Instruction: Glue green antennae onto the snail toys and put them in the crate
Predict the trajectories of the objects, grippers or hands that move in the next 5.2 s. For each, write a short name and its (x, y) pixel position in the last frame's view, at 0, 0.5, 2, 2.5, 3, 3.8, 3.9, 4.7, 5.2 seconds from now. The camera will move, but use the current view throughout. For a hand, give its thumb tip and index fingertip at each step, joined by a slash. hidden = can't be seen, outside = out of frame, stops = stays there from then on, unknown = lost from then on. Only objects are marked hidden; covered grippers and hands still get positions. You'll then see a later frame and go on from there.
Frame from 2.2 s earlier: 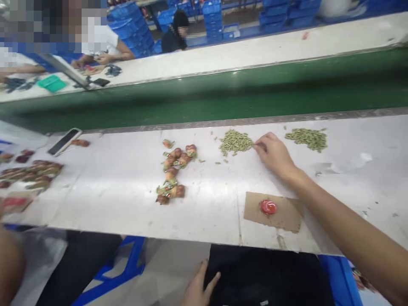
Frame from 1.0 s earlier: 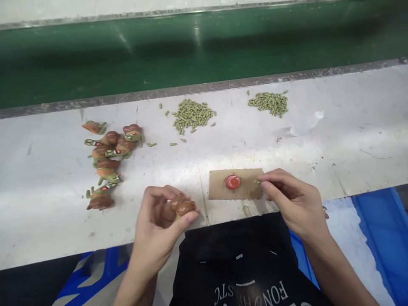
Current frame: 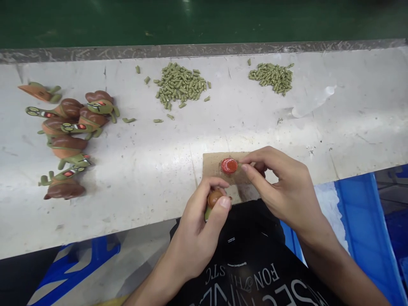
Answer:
brown and green snail toy: (215, 201) (220, 199) (238, 195) (245, 194) (246, 199) (236, 205) (239, 205) (235, 202) (241, 194)
small green antenna piece: (240, 165) (232, 163) (252, 177) (251, 179) (250, 183) (237, 188) (240, 188) (234, 179) (240, 173)
small green antenna piece: hidden hidden hidden hidden hidden hidden hidden (260, 132) (266, 197)
left hand: (224, 194)/(229, 191) (227, 199)/(231, 191) (244, 197)/(244, 181) (246, 199)/(248, 182) (243, 203)/(248, 183) (241, 201)/(227, 191) (243, 201)/(229, 192) (254, 197)/(230, 187) (257, 190)/(243, 186)
right hand: (245, 168)/(239, 169) (240, 165)/(234, 169) (250, 175)/(253, 175) (251, 177)/(252, 177) (248, 183)/(246, 181) (258, 87)/(246, 88) (258, 90)/(248, 91) (261, 133)/(257, 135) (265, 196)/(270, 196)

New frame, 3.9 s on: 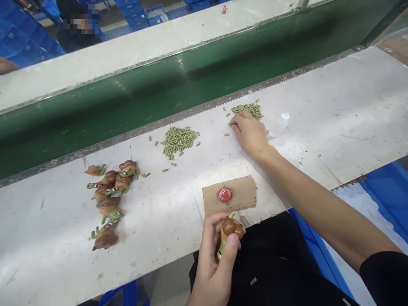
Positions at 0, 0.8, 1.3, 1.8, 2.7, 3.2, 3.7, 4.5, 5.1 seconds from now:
brown and green snail toy: (231, 232) (224, 230) (230, 221) (232, 223) (209, 221) (209, 218) (219, 222) (235, 231) (288, 242)
small green antenna piece: (232, 215) (225, 208) (230, 202) (233, 203) (202, 208) (203, 206) (214, 208) (234, 220) hidden
small green antenna piece: hidden (237, 163) (252, 221) (253, 219) (224, 193) (227, 194) (229, 208) (238, 217) hidden
left hand: (231, 228)/(227, 220) (241, 223)/(225, 215) (247, 215)/(235, 213) (248, 219)/(236, 213) (212, 222)/(213, 212) (213, 219)/(218, 211) (226, 223)/(226, 212) (244, 233)/(243, 219) (301, 242)/(294, 249)
right hand: (235, 125)/(229, 127) (238, 163)/(235, 166) (254, 219)/(253, 219) (255, 223)/(254, 214) (228, 190)/(226, 201) (232, 191)/(227, 199) (229, 206)/(229, 205) (244, 215)/(240, 220) (304, 251)/(284, 239)

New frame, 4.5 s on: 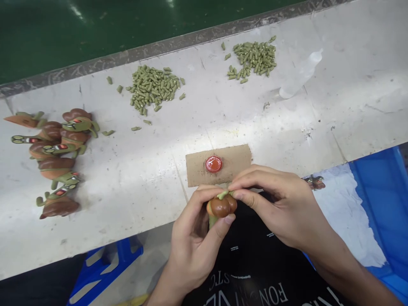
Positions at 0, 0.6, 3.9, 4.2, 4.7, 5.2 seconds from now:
brown and green snail toy: (221, 207) (283, 217) hidden hidden (323, 186) (323, 186)
brown and green snail toy: hidden hidden (69, 250) (136, 230) (210, 246) (212, 237)
small green antenna piece: hidden hidden hidden (232, 172) (233, 232) (230, 228)
left hand: (232, 209)/(233, 195) (290, 218)/(280, 224) (63, 245)/(52, 241) (128, 227)/(138, 219) (225, 231)/(227, 221) (230, 223)/(230, 229)
right hand: (235, 190)/(229, 197) (293, 227)/(273, 215) (176, 126)/(182, 126) (228, 174)/(239, 171) (231, 234)/(235, 234) (230, 230)/(227, 231)

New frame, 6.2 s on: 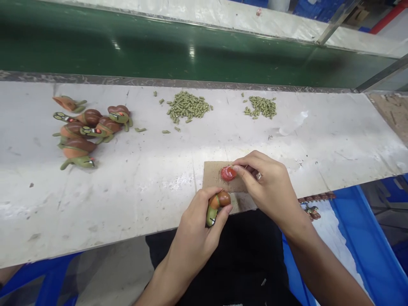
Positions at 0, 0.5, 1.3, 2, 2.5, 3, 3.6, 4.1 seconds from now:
brown and green snail toy: (217, 206) (213, 204) (212, 207) (212, 210) (209, 206) (209, 208) (210, 201) (210, 203)
small green antenna piece: (232, 167) (235, 169) (227, 191) (223, 195) (222, 190) (219, 191) (212, 187) (207, 190)
left hand: (225, 205)/(226, 191) (221, 202)/(222, 190) (222, 207)/(225, 196) (221, 211)/(225, 198) (216, 201)/(217, 194) (214, 204)/(215, 196) (209, 202)/(210, 190) (212, 201)/(216, 196)
right hand: (237, 166)/(231, 173) (240, 168)/(232, 174) (229, 190)/(227, 192) (224, 194)/(220, 196) (264, 123)/(254, 116) (259, 123)/(251, 121) (277, 150)/(276, 151) (280, 157)/(282, 158)

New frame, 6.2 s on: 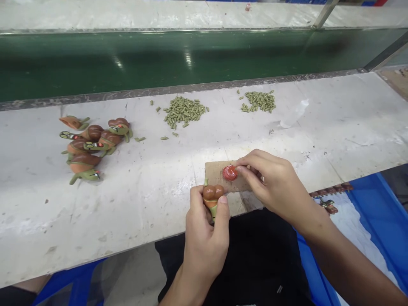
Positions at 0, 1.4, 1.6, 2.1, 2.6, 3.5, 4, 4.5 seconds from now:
brown and green snail toy: (213, 198) (222, 213) (223, 215) (221, 232) (259, 237) (326, 200) hidden hidden
brown and green snail toy: (84, 166) (84, 166) (84, 166) (84, 166) (84, 166) (84, 166) (84, 166) (85, 177)
small green antenna piece: (207, 182) (224, 193) (229, 196) (234, 218) hidden hidden hidden hidden
small green antenna piece: (235, 167) (238, 194) (238, 197) (243, 215) hidden hidden hidden hidden
left hand: (223, 194)/(218, 196) (233, 210)/(238, 199) (234, 213)/(239, 201) (237, 232)/(247, 216) (296, 238)/(289, 236) unknown
right hand: (241, 166)/(235, 172) (240, 189)/(235, 192) (240, 195)/(233, 198) (248, 212)/(242, 215) (306, 255)/(282, 236) (337, 192)/(340, 196) unknown

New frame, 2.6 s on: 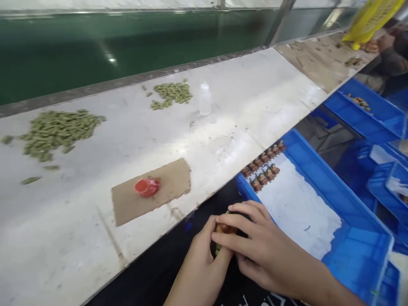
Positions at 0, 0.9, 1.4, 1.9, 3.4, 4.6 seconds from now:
brown and green snail toy: (224, 231) (277, 166) hidden hidden (270, 175) (270, 175)
brown and green snail toy: outside outside outside outside (147, 285) (128, 254)
small green antenna piece: hidden hidden hidden hidden (142, 253) (134, 191)
right hand: (241, 242)/(213, 239) (277, 158)/(280, 160) unknown

